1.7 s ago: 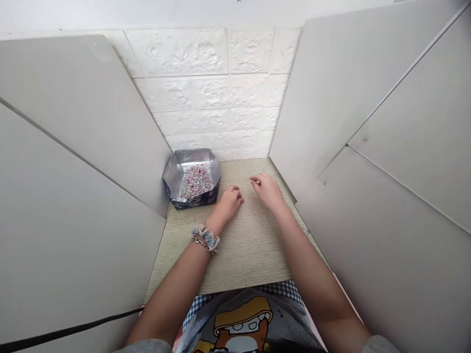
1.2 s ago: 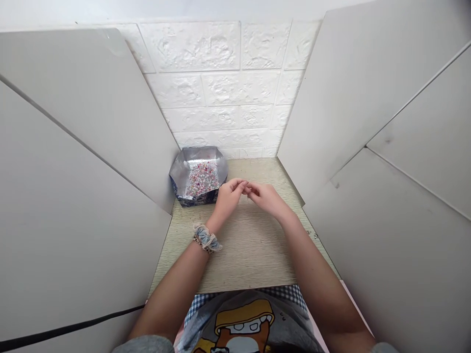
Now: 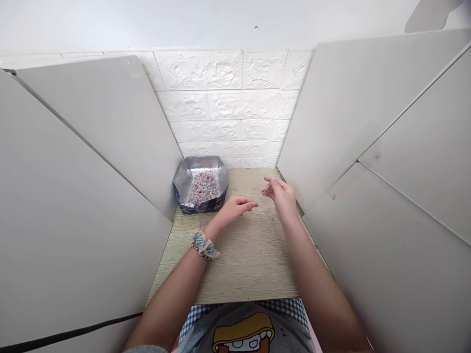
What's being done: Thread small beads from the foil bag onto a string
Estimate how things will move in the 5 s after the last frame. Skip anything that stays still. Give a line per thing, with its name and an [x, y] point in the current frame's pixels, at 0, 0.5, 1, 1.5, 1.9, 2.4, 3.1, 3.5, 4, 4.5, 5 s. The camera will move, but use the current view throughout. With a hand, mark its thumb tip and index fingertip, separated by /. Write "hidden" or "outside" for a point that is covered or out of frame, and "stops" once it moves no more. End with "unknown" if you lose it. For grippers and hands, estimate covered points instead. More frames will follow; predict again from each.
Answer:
left hand: [258, 204]/[257, 208] [244, 190]/[246, 196] [246, 196]/[247, 205] [244, 191]/[247, 197] [248, 194]/[246, 202] [254, 199]/[252, 211] [249, 192]/[249, 196] [250, 196]/[250, 197] [252, 200]/[243, 208] [233, 184]/[245, 188] [253, 202]/[259, 210]
right hand: [271, 178]/[264, 182] [278, 187]/[280, 173] [245, 200]/[246, 210] [248, 199]/[239, 202] [255, 186]/[252, 185] [253, 193]/[247, 189] [248, 194]/[241, 187] [257, 190]/[251, 181] [245, 198]/[238, 194] [240, 201]/[234, 200] [254, 190]/[248, 190]

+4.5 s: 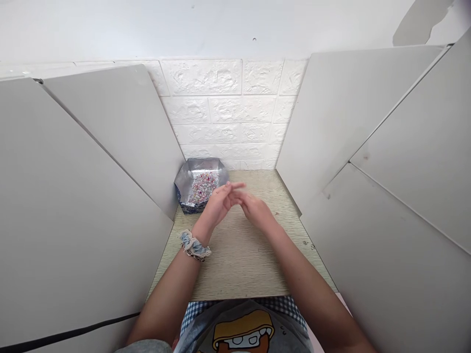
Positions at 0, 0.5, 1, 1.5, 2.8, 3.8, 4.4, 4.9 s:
thin clear string: hidden hidden [236, 200] [229, 189] [225, 190] [232, 201] [235, 199] [239, 205]
left hand: [232, 184]/[244, 188] [251, 202]/[257, 210] [236, 190]/[251, 203] [220, 181]/[243, 186] [212, 179]/[238, 188] [224, 184]/[242, 210] [226, 183]/[241, 200] [232, 186]/[244, 209]
right hand: [239, 201]/[233, 200] [252, 190]/[247, 191] [247, 194]/[244, 201] [241, 199]/[245, 209] [243, 197]/[245, 205] stops

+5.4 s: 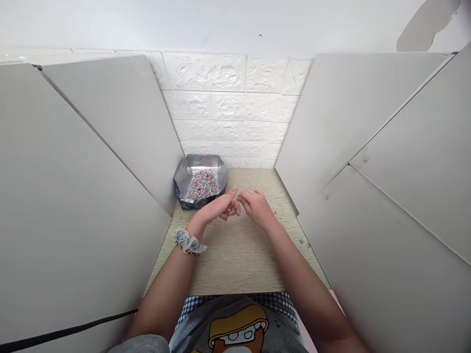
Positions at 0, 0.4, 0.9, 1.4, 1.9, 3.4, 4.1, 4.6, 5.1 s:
thin clear string: [236, 201] [197, 181] [95, 112] [197, 164] [231, 186] [235, 197] [231, 185] [233, 194] [236, 195]
left hand: [236, 186]/[238, 213] [186, 166]/[203, 178] unknown
right hand: [240, 198]/[239, 204] [245, 196]/[245, 202] [265, 176]/[261, 178] [262, 178]/[257, 174] [233, 192]/[229, 203] [241, 195]/[240, 202] [238, 196]/[236, 203] [241, 193]/[241, 202] [240, 195]/[243, 201]

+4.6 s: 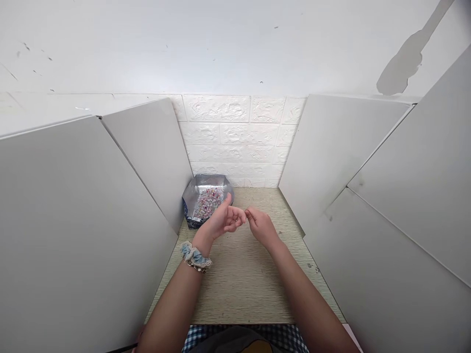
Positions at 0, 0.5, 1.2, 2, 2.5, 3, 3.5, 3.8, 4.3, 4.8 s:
thin clear string: [240, 213] [242, 214] [109, 171] [236, 200] [242, 214] [237, 217] [240, 216] [234, 200] [230, 202] [231, 204]
left hand: [230, 194]/[247, 221] [245, 203]/[241, 225] unknown
right hand: [247, 212]/[247, 221] [246, 214]/[249, 220] [267, 206]/[264, 210] [239, 215]/[236, 225] [243, 214]/[242, 222] [237, 220]/[238, 225] [245, 213]/[246, 220] [244, 214]/[244, 220] [240, 216]/[242, 225] [239, 218]/[241, 226]

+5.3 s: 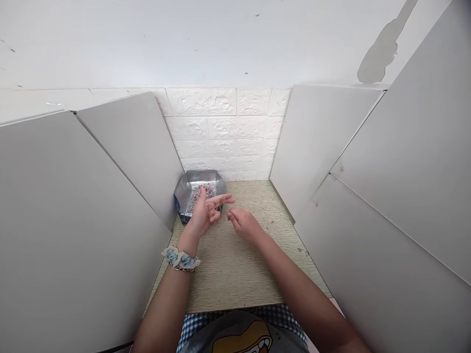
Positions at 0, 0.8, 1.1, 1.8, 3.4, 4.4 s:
thin clear string: [222, 200] [230, 215] [227, 205] [230, 214] stops
left hand: [206, 189]/[233, 200] [215, 195]/[242, 221] [222, 195]/[235, 210] [224, 198]/[236, 225] [215, 193]/[237, 214] [229, 198]/[237, 219]
right hand: [229, 214]/[228, 220] [236, 207]/[235, 215] [233, 210]/[231, 214] [236, 208]/[238, 215] [235, 213]/[236, 218] [234, 211]/[234, 217]

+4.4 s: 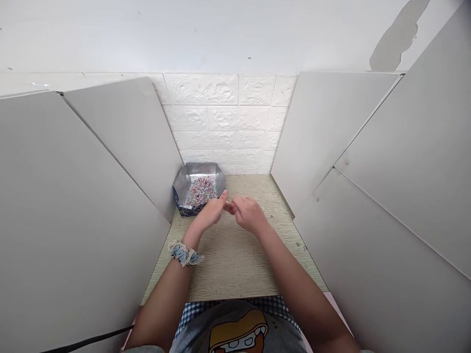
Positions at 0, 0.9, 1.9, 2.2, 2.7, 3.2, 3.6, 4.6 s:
thin clear string: [228, 205] [229, 203] [177, 192] [202, 190] [222, 194] [228, 200] [227, 207] [223, 200]
left hand: [228, 191]/[236, 212] [219, 187]/[237, 212] [160, 182]/[177, 194] [197, 183]/[203, 192] [221, 188]/[230, 191] [216, 186]/[238, 202] [211, 187]/[237, 216] [212, 185]/[235, 200]
right hand: [232, 205]/[233, 210] [236, 199]/[236, 204] [265, 194]/[262, 198] [254, 199]/[248, 189] [219, 211]/[218, 218] [226, 211]/[225, 215] [233, 204]/[233, 210] [226, 212]/[227, 215]

